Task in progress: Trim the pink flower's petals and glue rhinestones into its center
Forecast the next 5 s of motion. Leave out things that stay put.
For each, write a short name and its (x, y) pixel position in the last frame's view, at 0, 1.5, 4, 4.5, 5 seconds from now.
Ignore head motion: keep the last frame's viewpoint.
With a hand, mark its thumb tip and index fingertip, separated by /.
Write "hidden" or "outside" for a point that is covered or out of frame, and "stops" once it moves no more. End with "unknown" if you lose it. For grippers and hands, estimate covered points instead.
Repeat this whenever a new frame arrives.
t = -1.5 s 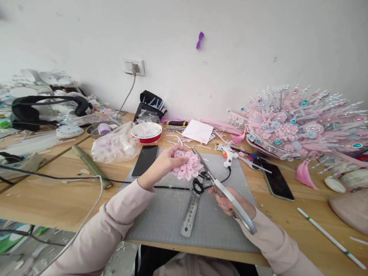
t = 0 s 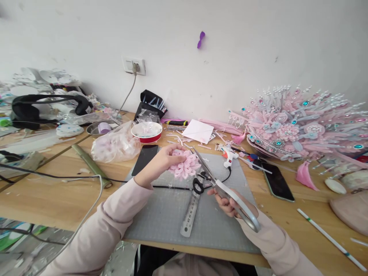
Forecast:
pink fabric flower: (185, 164) (183, 166) (215, 181) (215, 182) (218, 183)
large silver scissors: (219, 186) (217, 183) (241, 176) (242, 177) (246, 178)
right hand: (228, 203)/(209, 196) (217, 198)/(210, 195) (219, 186)/(220, 189) (219, 188)/(220, 188) (223, 187)/(220, 181)

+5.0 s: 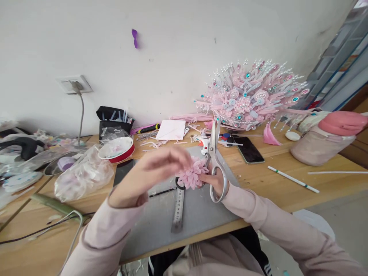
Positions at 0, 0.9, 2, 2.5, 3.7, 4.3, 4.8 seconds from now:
pink fabric flower: (192, 173) (180, 177) (169, 191) (169, 193) (169, 193) (170, 191) (178, 191)
large silver scissors: (214, 159) (207, 161) (211, 171) (211, 171) (212, 171) (211, 169) (195, 160)
right hand: (195, 175)/(195, 171) (202, 177)/(200, 167) (210, 185)/(217, 167) (213, 183)/(218, 167) (212, 183)/(220, 169) (211, 187)/(216, 168) (189, 174)/(192, 172)

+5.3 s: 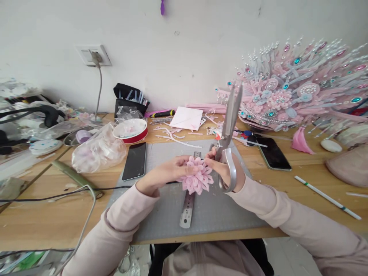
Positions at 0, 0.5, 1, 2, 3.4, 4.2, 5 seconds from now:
pink fabric flower: (196, 176) (193, 175) (189, 180) (191, 180) (188, 180) stops
large silver scissors: (226, 146) (231, 153) (233, 169) (234, 169) (244, 167) stops
left hand: (202, 170)/(203, 170) (199, 172)/(196, 169) (196, 175)/(200, 168) (200, 175)/(199, 158) (195, 175)/(189, 163) stops
right hand: (204, 161)/(213, 158) (221, 165)/(223, 162) (231, 183)/(239, 167) (232, 180)/(243, 165) (250, 170)/(263, 160) (248, 174)/(264, 166) (249, 172)/(267, 166)

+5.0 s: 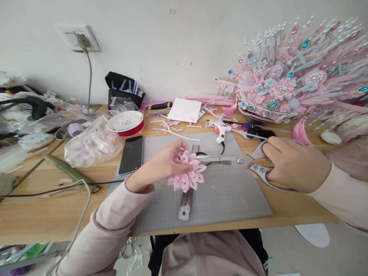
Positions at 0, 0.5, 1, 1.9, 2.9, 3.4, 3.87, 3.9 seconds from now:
pink fabric flower: (187, 171) (188, 173) (188, 173) (187, 170) (199, 173) (203, 182) stops
large silver scissors: (246, 161) (244, 163) (244, 162) (251, 151) (226, 142) (225, 148) (222, 150) (222, 150)
left hand: (194, 167)/(186, 155) (194, 169)/(188, 157) (194, 169)/(188, 157) (195, 164)/(187, 154) (205, 164)/(194, 155) (203, 156)/(197, 166) (201, 157)/(198, 160) (201, 157)/(197, 161)
right hand: (249, 165)/(268, 158) (247, 170)/(265, 157) (249, 168)/(265, 158) (245, 163)/(261, 157) (208, 155)/(214, 155) (206, 161)/(213, 160) stops

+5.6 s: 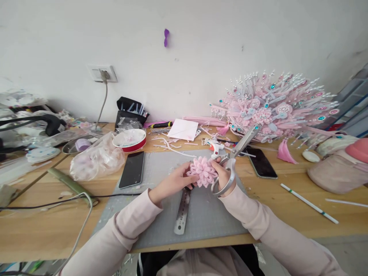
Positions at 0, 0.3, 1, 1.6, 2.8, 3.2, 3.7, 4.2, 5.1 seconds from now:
pink fabric flower: (202, 171) (194, 170) (181, 161) (178, 164) (181, 168) (179, 170) (181, 168) (180, 167) (179, 165)
large silver scissors: hidden (228, 156) (204, 168) (199, 169) (198, 170) (199, 168) (199, 171) (197, 170) (202, 172)
left hand: (200, 177)/(200, 172) (189, 165)/(189, 165) (177, 151)/(184, 149) (177, 152)/(178, 156) (178, 154)/(180, 158) (179, 155)/(182, 159) (179, 156)/(180, 160) (179, 155)/(180, 159) (177, 151)/(180, 156)

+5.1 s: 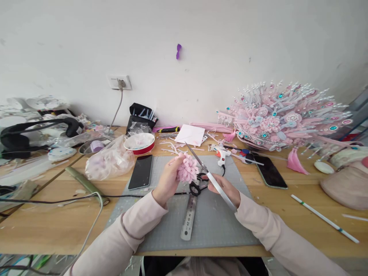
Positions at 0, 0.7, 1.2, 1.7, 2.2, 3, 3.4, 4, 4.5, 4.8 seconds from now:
pink fabric flower: (187, 169) (188, 173) (189, 173) (189, 173) (190, 174) (191, 175) (192, 173) (199, 183) (202, 188) (201, 188)
large silver scissors: (210, 177) (209, 176) (207, 175) (206, 176) (205, 177) (205, 178) (213, 174) (227, 165) (229, 169) (230, 167)
left hand: (186, 156)/(189, 160) (186, 158)/(188, 162) (187, 159)/(188, 163) (187, 159)/(187, 164) (188, 160)/(190, 163) (189, 161)/(190, 165) (188, 160)/(190, 164) (203, 172)/(200, 178) (208, 180)/(205, 185) (207, 177)/(203, 183)
right hand: (204, 186)/(201, 181) (207, 191)/(211, 183) (204, 188)/(209, 183) (203, 187)/(209, 183) (203, 189)/(207, 184) (202, 189)/(203, 184) unknown

